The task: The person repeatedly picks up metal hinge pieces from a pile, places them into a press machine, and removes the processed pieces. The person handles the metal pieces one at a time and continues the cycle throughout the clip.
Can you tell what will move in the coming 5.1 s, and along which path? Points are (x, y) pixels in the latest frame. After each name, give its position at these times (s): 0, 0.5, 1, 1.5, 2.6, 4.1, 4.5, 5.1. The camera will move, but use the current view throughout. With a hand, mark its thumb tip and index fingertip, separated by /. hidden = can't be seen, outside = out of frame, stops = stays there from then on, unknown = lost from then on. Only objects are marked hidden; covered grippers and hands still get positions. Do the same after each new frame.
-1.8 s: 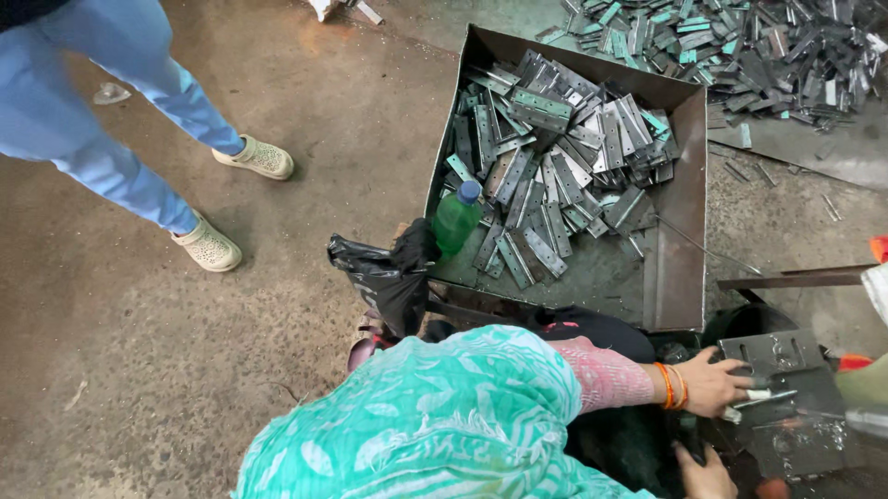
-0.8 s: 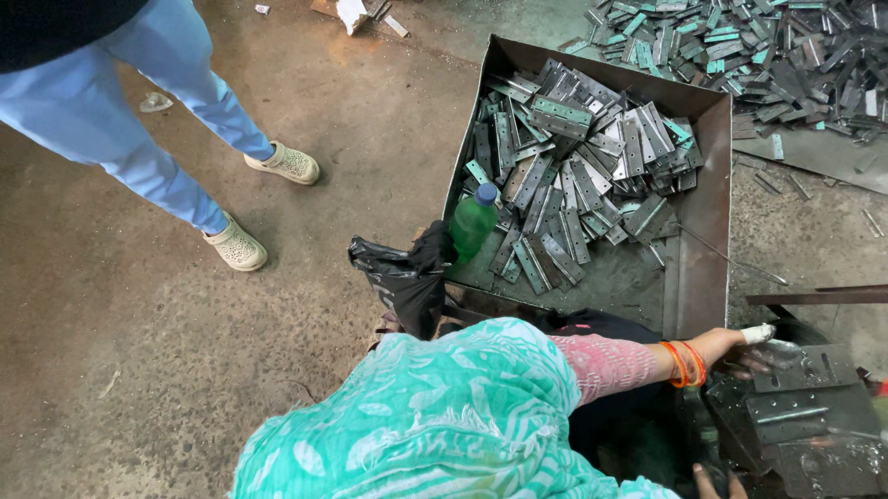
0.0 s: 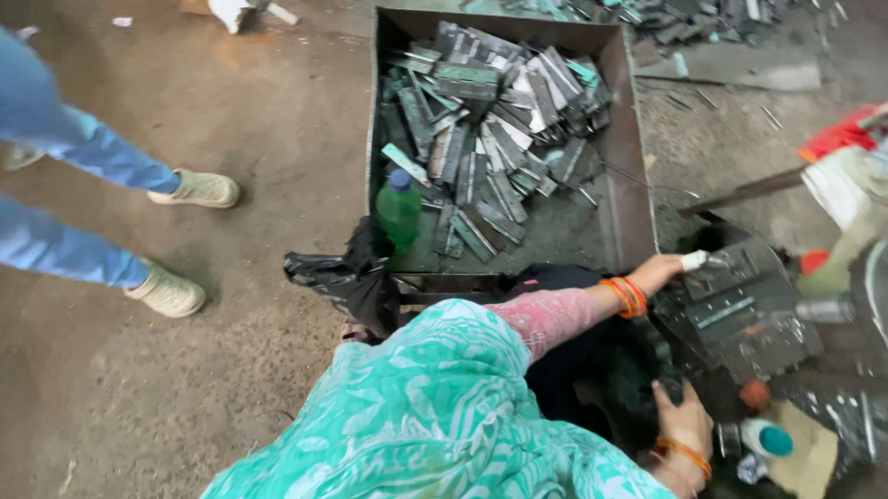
black machine lever handle: (670, 384) (646, 396) (634, 404) (638, 406) (606, 414) (607, 412) (668, 397) (668, 397)
dark steel hinge: (710, 266) (705, 320) (739, 321) (740, 323) (738, 325) hidden hidden hidden
brownish-gray steel hinge: hidden (473, 243) (473, 243) (473, 243) (473, 243) (473, 243) (473, 243) (492, 229)
left hand: (721, 250)/(728, 259) (681, 350)/(693, 330) (703, 346)/(709, 331) (707, 346)/(711, 333) (709, 341)/(712, 332) (743, 333)/(755, 318) (606, 272)/(624, 257) (506, 255)/(521, 248)
right hand: (654, 383)/(683, 377) (629, 399)/(654, 407) (610, 413)/(643, 413) (617, 416)/(651, 408) (587, 408)/(634, 401) (586, 404)/(635, 399) (654, 400)/(682, 393) (653, 398)/(681, 392)

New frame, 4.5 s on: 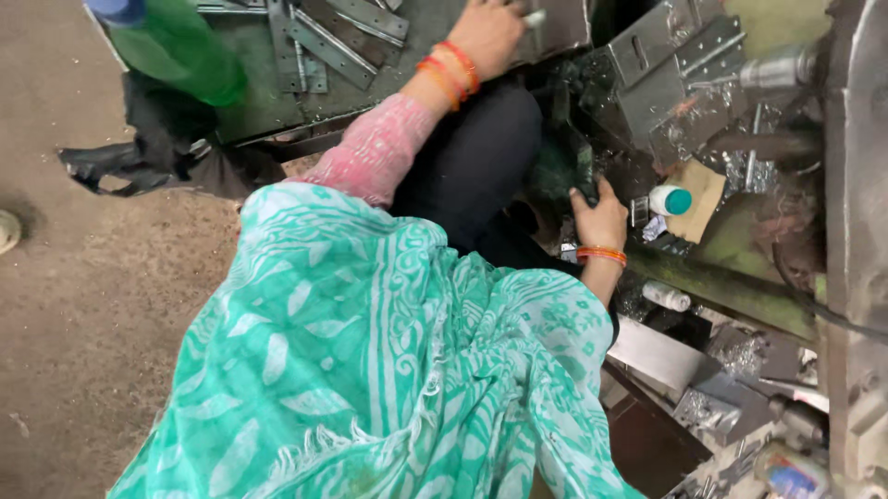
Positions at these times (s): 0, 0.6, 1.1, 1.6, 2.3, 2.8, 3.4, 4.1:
black machine lever handle: (587, 183) (587, 182) (573, 188) (560, 190) (559, 191) (535, 208) (536, 210) (526, 214)
brownish-gray steel hinge: (334, 44) (353, 15) (412, 71) (578, 23) (651, 90) (655, 90) (652, 94) (645, 105)
left hand: (518, 48)/(538, 20) (385, 51)/(404, 35) (402, 52)/outside (565, 32)/outside (590, 139)/(620, 102) (605, 123)/(619, 100) (611, 113)/(630, 100) (610, 125)/(624, 104)
right hand: (574, 190)/(600, 174) (574, 188)/(599, 173) (557, 195)/(582, 180) (540, 196)/(566, 181) (539, 202)/(570, 187) (513, 214)/(549, 198) (512, 215)/(549, 198) (506, 210)/(547, 193)

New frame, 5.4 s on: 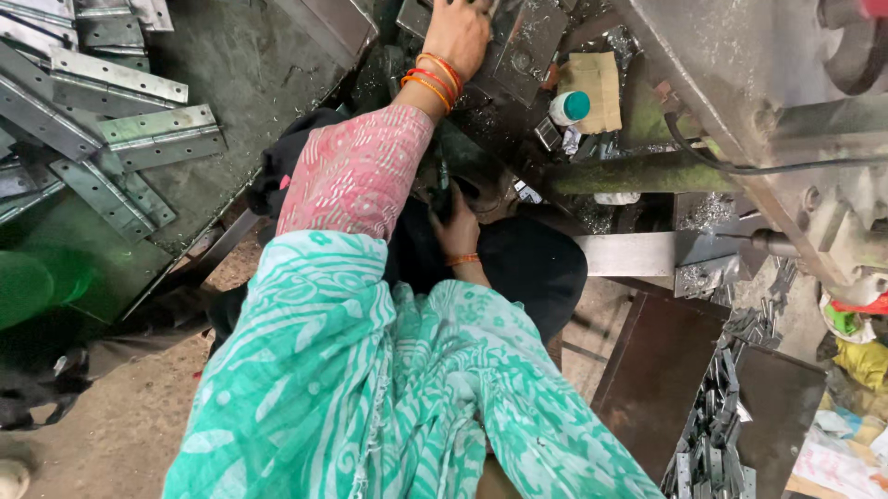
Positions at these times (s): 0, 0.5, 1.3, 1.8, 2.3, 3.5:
black machine lever handle: (441, 197) (462, 167) (459, 166) (459, 167) (474, 198) (448, 194)
brownish-gray steel hinge: hidden (492, 5) (490, 7) (476, 32) (505, 76) (477, 31)
right hand: (425, 200)/(454, 160) (451, 183)/(471, 150) (450, 179)/(468, 148) (448, 175)/(467, 147) (508, 122)/(531, 94) (438, 204)/(456, 163)

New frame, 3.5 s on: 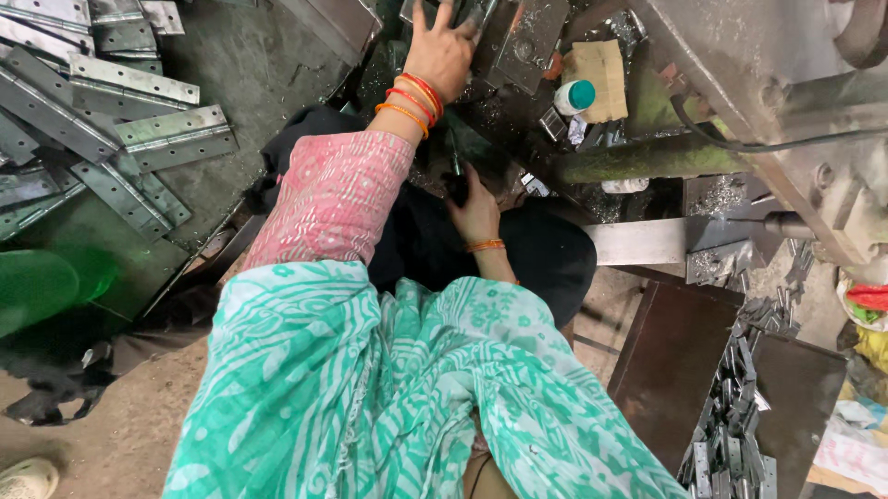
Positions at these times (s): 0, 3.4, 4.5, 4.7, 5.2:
black machine lever handle: (457, 184) (491, 132) (472, 145) (467, 150) (472, 157)
gray steel hinge: (133, 198) (161, 186) (274, 39) (416, 3) (480, 47)
left hand: (468, 65)/(473, 37) (194, 158)/(142, 136) (294, 27)/outside (416, 10)/outside (473, 111)/(468, 47)
right hand: (447, 195)/(464, 153) (480, 140)/(497, 110) (462, 161)/(478, 130) (456, 167)/(473, 137) (460, 173)/(478, 138)

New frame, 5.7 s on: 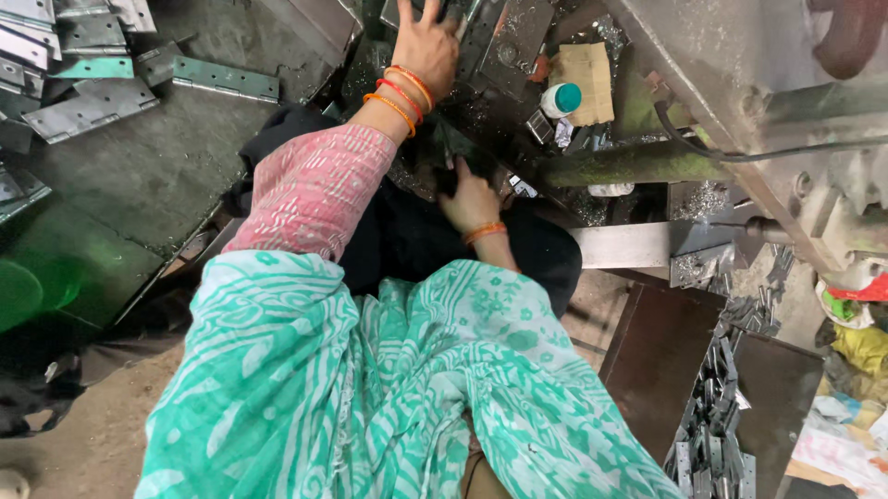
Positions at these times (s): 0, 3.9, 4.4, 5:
black machine lever handle: (448, 176) (433, 190) (448, 163) (468, 190)
gray steel hinge: (469, 25) hidden (462, 23) (480, 61)
right hand: (436, 195)/(457, 155) (416, 198)/(444, 154) (442, 176)/(458, 145) (464, 138)/(484, 111)

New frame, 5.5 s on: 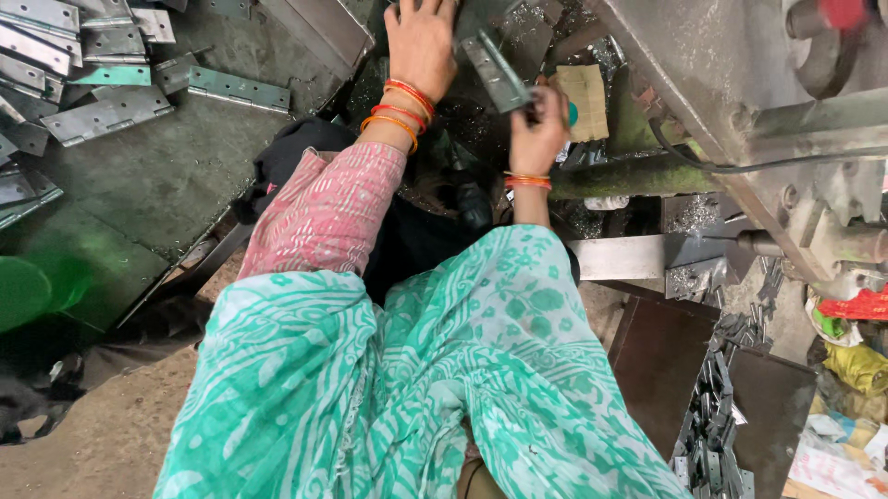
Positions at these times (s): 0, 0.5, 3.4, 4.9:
black machine lever handle: (472, 202) (461, 158) (463, 170) (449, 182)
gray steel hinge: (495, 72) (472, 40) hidden hidden
greenish steel hinge: (239, 91) (239, 91) (265, 88) (471, 41)
left hand: (450, 46)/(459, 9) (455, 96)/(452, 68) (256, 79)/(270, 53) (448, 92)/(471, 64)
right hand: (509, 104)/(527, 83) (450, 172)/(465, 136) (452, 178)/(459, 149) (444, 197)/(452, 167)

